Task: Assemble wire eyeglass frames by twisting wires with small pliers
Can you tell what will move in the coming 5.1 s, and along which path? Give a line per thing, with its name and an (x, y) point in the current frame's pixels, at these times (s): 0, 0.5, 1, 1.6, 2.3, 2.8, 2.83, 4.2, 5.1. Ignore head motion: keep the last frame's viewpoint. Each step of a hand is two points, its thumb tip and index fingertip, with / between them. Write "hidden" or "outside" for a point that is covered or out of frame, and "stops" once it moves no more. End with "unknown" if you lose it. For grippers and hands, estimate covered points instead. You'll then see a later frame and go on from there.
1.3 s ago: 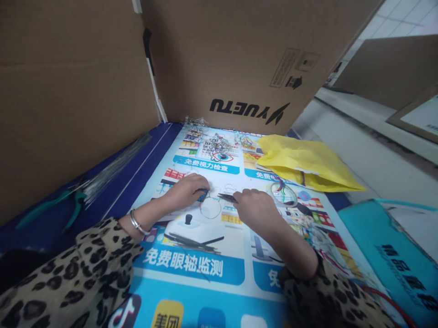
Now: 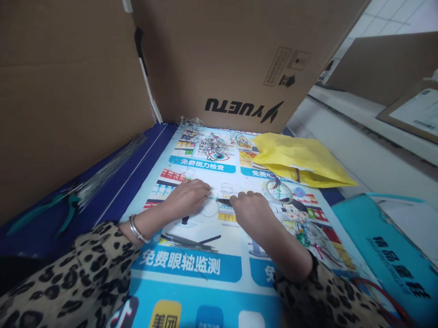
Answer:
small yellow-handled pliers: (226, 201) (225, 198) (227, 201) (221, 192) (219, 189) (221, 191) (223, 192) (224, 201) (224, 205)
left hand: (207, 197)/(212, 196) (207, 197)/(212, 196) (207, 196)/(211, 194) (210, 200)/(212, 199) (210, 202)/(218, 202) (210, 202)/(217, 201) (210, 201)/(217, 200) (200, 187)/(207, 181) (202, 200)/(211, 186)
right hand: (240, 205)/(237, 207) (239, 202)/(236, 204) (241, 204)/(236, 207) (235, 195)/(232, 196) (229, 189)/(227, 191) (234, 194)/(231, 196) (236, 195)/(232, 197) (238, 204)/(231, 198) (237, 207)/(230, 199)

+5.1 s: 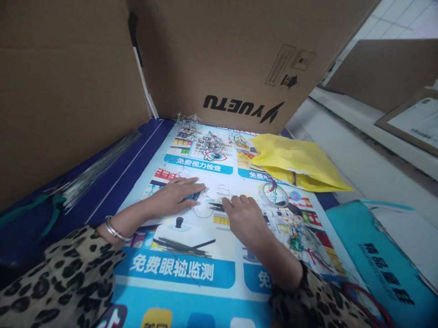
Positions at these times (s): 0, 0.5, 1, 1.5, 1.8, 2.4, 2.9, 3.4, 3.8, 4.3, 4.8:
small yellow-handled pliers: (219, 208) (217, 205) (254, 190) (286, 185) (284, 196) (288, 213) (280, 214) (304, 204) (306, 203) (259, 195) (212, 186)
left hand: (197, 203)/(207, 188) (193, 188)/(200, 182) (192, 186)/(196, 183) (194, 189)/(196, 185) (196, 193)/(198, 188) (194, 192)/(196, 187) (194, 193)/(196, 189) (195, 194)/(196, 189) (195, 194)/(197, 189) (202, 194)/(208, 190) (203, 200)/(212, 196)
right hand: (233, 210)/(226, 202) (230, 209)/(225, 199) (258, 194)/(259, 193) (287, 191)/(287, 191) (288, 204)/(289, 204) (293, 222)/(290, 217) (290, 223)/(287, 219) (304, 215)/(306, 220) (305, 217)/(307, 220) (259, 216)/(256, 214) (211, 204)/(214, 205)

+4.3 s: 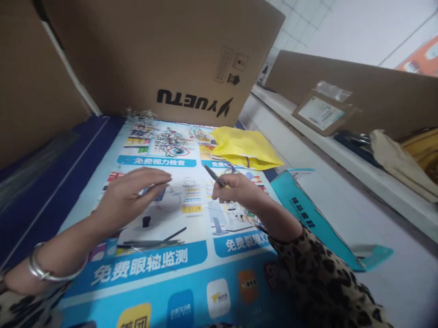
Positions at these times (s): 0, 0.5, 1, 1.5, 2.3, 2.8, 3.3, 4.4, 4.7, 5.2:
small yellow-handled pliers: (216, 178) (173, 177) (173, 175) (177, 176) (177, 173) (177, 174) (176, 175) (174, 179) (175, 173) (174, 196)
thin wire eyeglass frame: (170, 196) (167, 204) (166, 199) (166, 199) (165, 196) (167, 198) (168, 199) (165, 196) (163, 192) (159, 187)
left hand: (163, 186)/(169, 182) (166, 193)/(175, 187) (154, 183)/(160, 182) (166, 184)/(162, 188) (167, 183)/(163, 188) (169, 192)/(169, 196) (167, 190)/(167, 193) (165, 185)/(162, 191) (162, 178)/(161, 184) (152, 172)/(150, 178)
right hand: (217, 195)/(215, 194) (174, 194)/(178, 195) (170, 189)/(173, 189) (169, 188)/(173, 189) (171, 181)/(171, 185) (169, 186)/(171, 186) (171, 187)/(173, 189) (167, 189)/(169, 192) (167, 181)/(169, 184) (172, 194)/(168, 210)

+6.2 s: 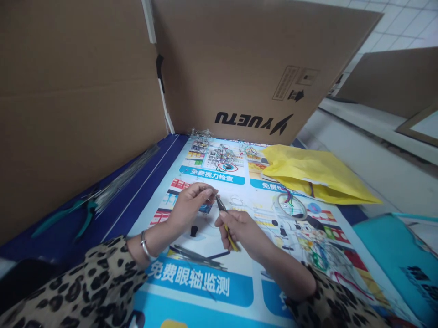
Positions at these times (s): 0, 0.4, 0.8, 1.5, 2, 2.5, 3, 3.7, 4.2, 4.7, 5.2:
small yellow-handled pliers: (223, 213) (224, 212) (224, 211) (224, 211) (223, 211) (223, 211) (222, 210) (221, 209) (220, 209) (220, 214) (214, 213)
thin wire eyeglass frame: (211, 200) (210, 202) (211, 204) (211, 203) (211, 203) (210, 203) (211, 204) (210, 204) (209, 204) (210, 207) (205, 208)
left hand: (212, 190)/(214, 191) (214, 195)/(215, 196) (211, 198)/(216, 197) (211, 199)/(216, 197) (210, 199)/(215, 196) (211, 198)/(215, 197) (211, 198)/(215, 197) (211, 195)/(213, 199) (213, 194)/(211, 199) (213, 199)/(212, 202) (207, 204)/(207, 204)
right hand: (220, 211)/(217, 226) (220, 213)/(219, 226) (220, 212)/(219, 225) (220, 212)/(219, 227) (221, 212)/(218, 226) (220, 213)/(218, 226) (220, 214)/(218, 228) (219, 215)/(218, 228) (219, 217)/(219, 229) (217, 218)/(218, 235) (216, 224)/(214, 237)

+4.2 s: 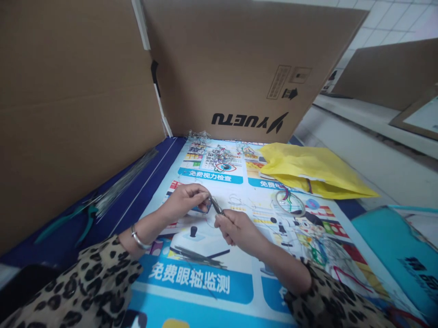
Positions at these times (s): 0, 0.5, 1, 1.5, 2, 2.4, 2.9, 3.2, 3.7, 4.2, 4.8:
thin wire eyeglass frame: (207, 204) (207, 207) (203, 208) (203, 192) (205, 192) (208, 198) (206, 196) (207, 197) (209, 198) (208, 202) (208, 203)
left hand: (210, 194)/(209, 199) (211, 199)/(210, 202) (205, 204)/(205, 204) (201, 184)/(202, 187) (202, 184)/(208, 186) (208, 196)/(214, 192) (205, 193)/(211, 189) (206, 196)/(213, 192) (208, 197)/(213, 197) (203, 200)/(207, 205) (204, 201)/(205, 206)
right hand: (217, 216)/(217, 229) (215, 218)/(216, 234) (214, 223)/(213, 237) (220, 214)/(216, 226) (216, 215)/(216, 228) (215, 216)/(215, 230) (216, 216)/(215, 230) (216, 215)/(216, 229) (220, 215)/(219, 228) stops

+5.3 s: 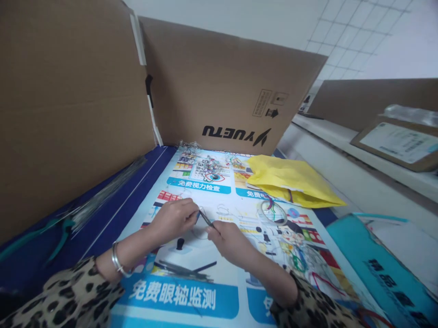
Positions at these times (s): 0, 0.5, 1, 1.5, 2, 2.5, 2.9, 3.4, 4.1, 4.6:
left hand: (192, 212)/(193, 219) (191, 214)/(195, 220) (192, 211)/(195, 218) (191, 212)/(197, 216) (194, 211)/(198, 216) (194, 209)/(199, 212) (195, 211)/(201, 212) (196, 211)/(200, 214) (193, 211)/(199, 216) (191, 210)/(195, 218)

